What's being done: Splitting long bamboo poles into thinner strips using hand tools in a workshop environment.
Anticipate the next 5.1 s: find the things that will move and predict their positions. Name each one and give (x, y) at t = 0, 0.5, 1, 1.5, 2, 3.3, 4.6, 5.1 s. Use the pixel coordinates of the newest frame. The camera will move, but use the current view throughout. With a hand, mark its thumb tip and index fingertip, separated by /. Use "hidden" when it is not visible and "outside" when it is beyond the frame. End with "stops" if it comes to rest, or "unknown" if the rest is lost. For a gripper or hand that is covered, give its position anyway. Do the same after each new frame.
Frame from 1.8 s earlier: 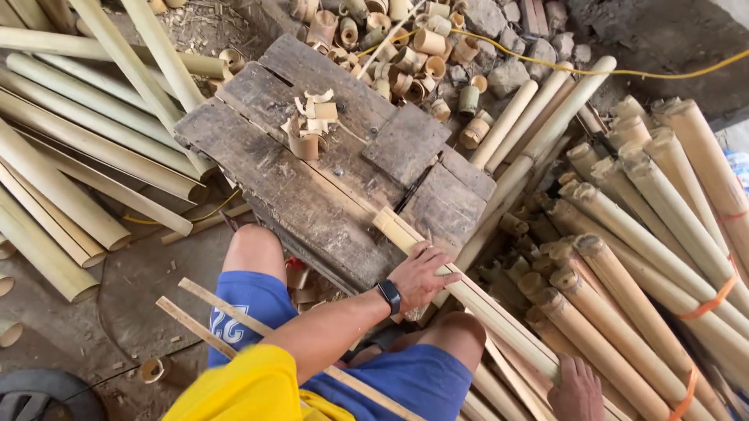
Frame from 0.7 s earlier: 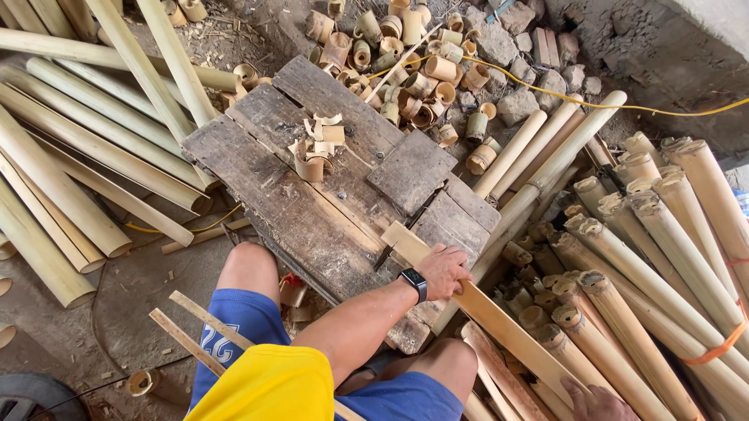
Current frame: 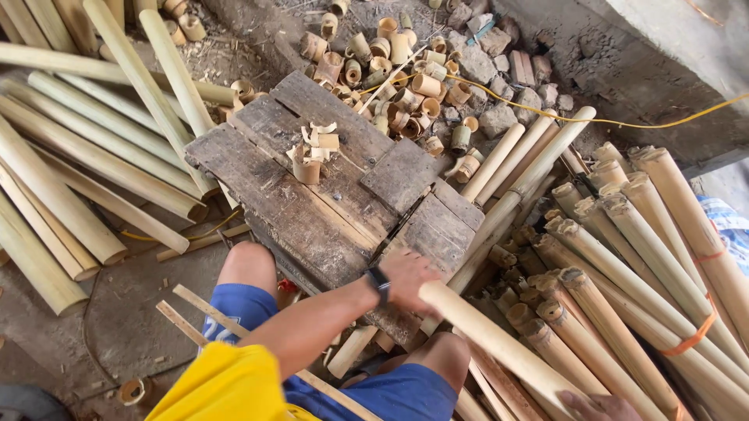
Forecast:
long split bamboo half: (509, 349) (586, 324) (714, 284) (400, 302) (362, 291) (368, 291) (480, 318) (487, 316)
left hand: (438, 320)/(438, 279) (443, 297)/(493, 276) (591, 402)/(619, 309) (349, 248)/(363, 236) (306, 228)/(309, 209) (273, 210)/(292, 226) (430, 286)/(449, 281) (433, 277)/(450, 273)

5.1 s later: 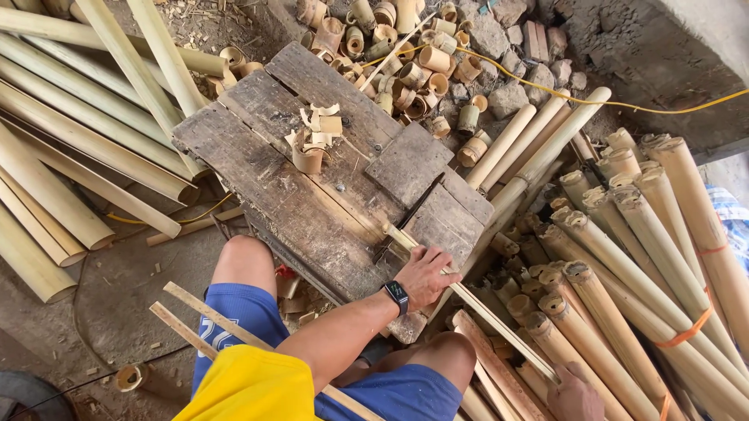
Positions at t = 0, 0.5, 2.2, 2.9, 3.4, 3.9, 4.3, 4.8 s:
long split bamboo half: (491, 322) (490, 329) outside hidden hidden hidden hidden hidden
thin bamboo measuring stick: hidden hidden hidden outside (524, 389) outside outside outside
left hand: (441, 282)/(459, 279) (448, 286)/(455, 278) (32, 271)/outside outside/(284, 392) unknown
right hand: (553, 381)/(554, 363) (538, 362)/(561, 371) unknown

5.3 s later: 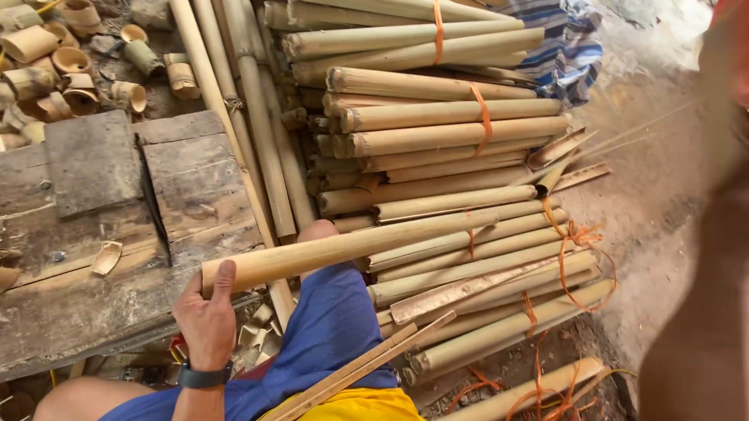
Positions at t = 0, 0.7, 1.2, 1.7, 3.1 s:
thin bamboo measuring stick: (476, 144) (480, 144) hidden hidden (335, 220)
wide tan split bamboo half: (369, 242) (410, 205) (380, 211) (356, 216) (358, 192)
narrow pale bamboo slat: (455, 265) (356, 333) (356, 333) (356, 333) hidden
left hand: (230, 267)/(230, 265) (194, 291)/(201, 272) (287, 287)/(248, 254) (270, 273)/(273, 241) (259, 237)/(245, 216)
right hand: (658, 173)/(651, 189) (466, 208)/(469, 227) unknown

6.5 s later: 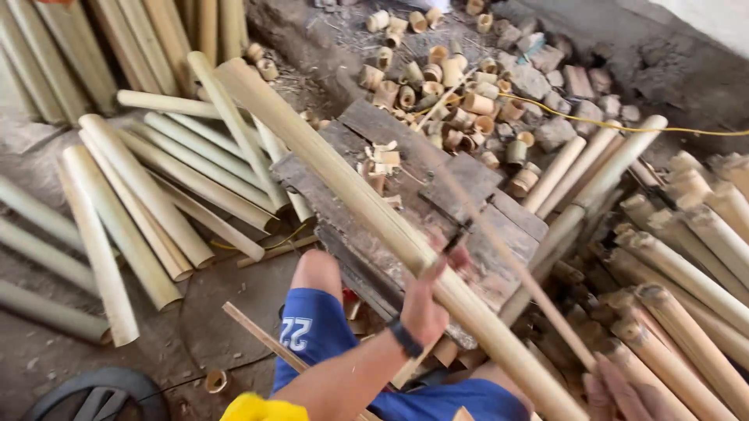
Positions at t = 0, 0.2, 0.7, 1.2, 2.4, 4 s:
thin bamboo measuring stick: (515, 263) (434, 261) (442, 299) (439, 310) (539, 337) hidden
wide tan split bamboo half: (404, 240) (394, 272) (431, 299) (402, 286) (551, 347) (552, 316)
left hand: (433, 242)/(439, 236) (341, 226)/(352, 218) (318, 217)/(329, 212) (300, 215)/(312, 213) (450, 257)/(457, 264) (499, 275)/(506, 273)
right hand: (582, 368)/(593, 350) (506, 346)/(511, 327) (445, 309)/(446, 295) (459, 314)/(463, 307) (549, 356)/(553, 337) (585, 344)/(607, 353)

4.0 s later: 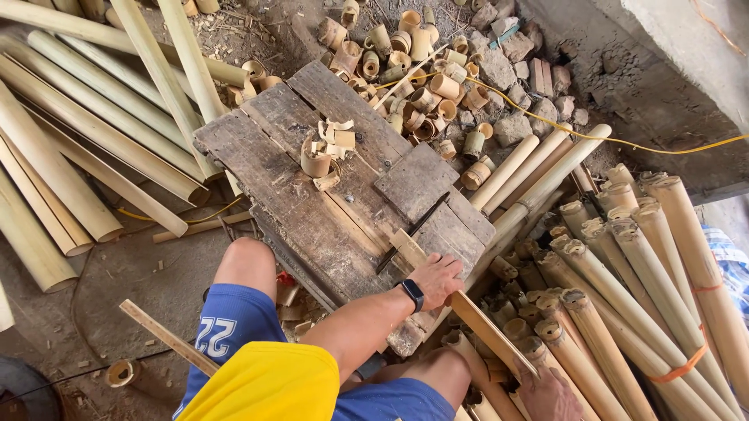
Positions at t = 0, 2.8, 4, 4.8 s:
thin bamboo measuring stick: hidden hidden (461, 342) (490, 383)
narrow pale bamboo slat: outside outside (579, 372) (610, 323)
left hand: (448, 291)/(455, 290) (285, 264)/(280, 229) (493, 415)/(491, 416) outside

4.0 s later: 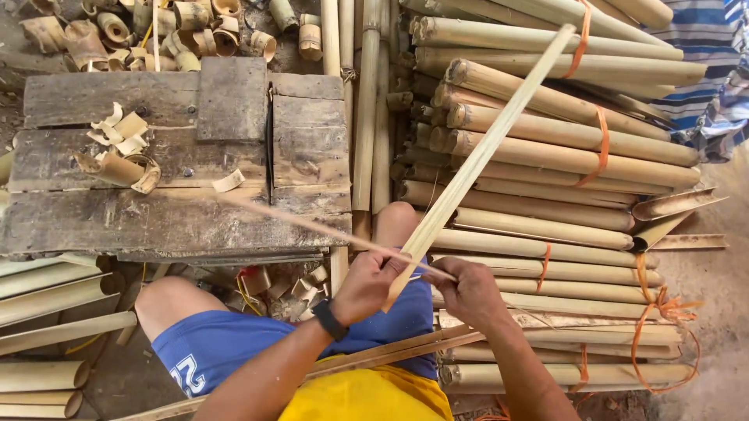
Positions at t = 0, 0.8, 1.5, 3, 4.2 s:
thin bamboo measuring stick: (345, 237) (399, 243) (438, 247) (440, 194) (514, 254)
narrow pale bamboo slat: (482, 158) (469, 101) (340, 213) (396, 193) (509, 267)
left hand: (406, 270)/(411, 269) (449, 286)/(449, 277) (329, 190)/(332, 181) (327, 195)/(329, 189) (299, 306)/(293, 266)
right hand: (428, 277)/(429, 271) (447, 190)/(459, 179) (459, 233)/(472, 214) (474, 193)/(480, 187) (494, 255)/(502, 252)

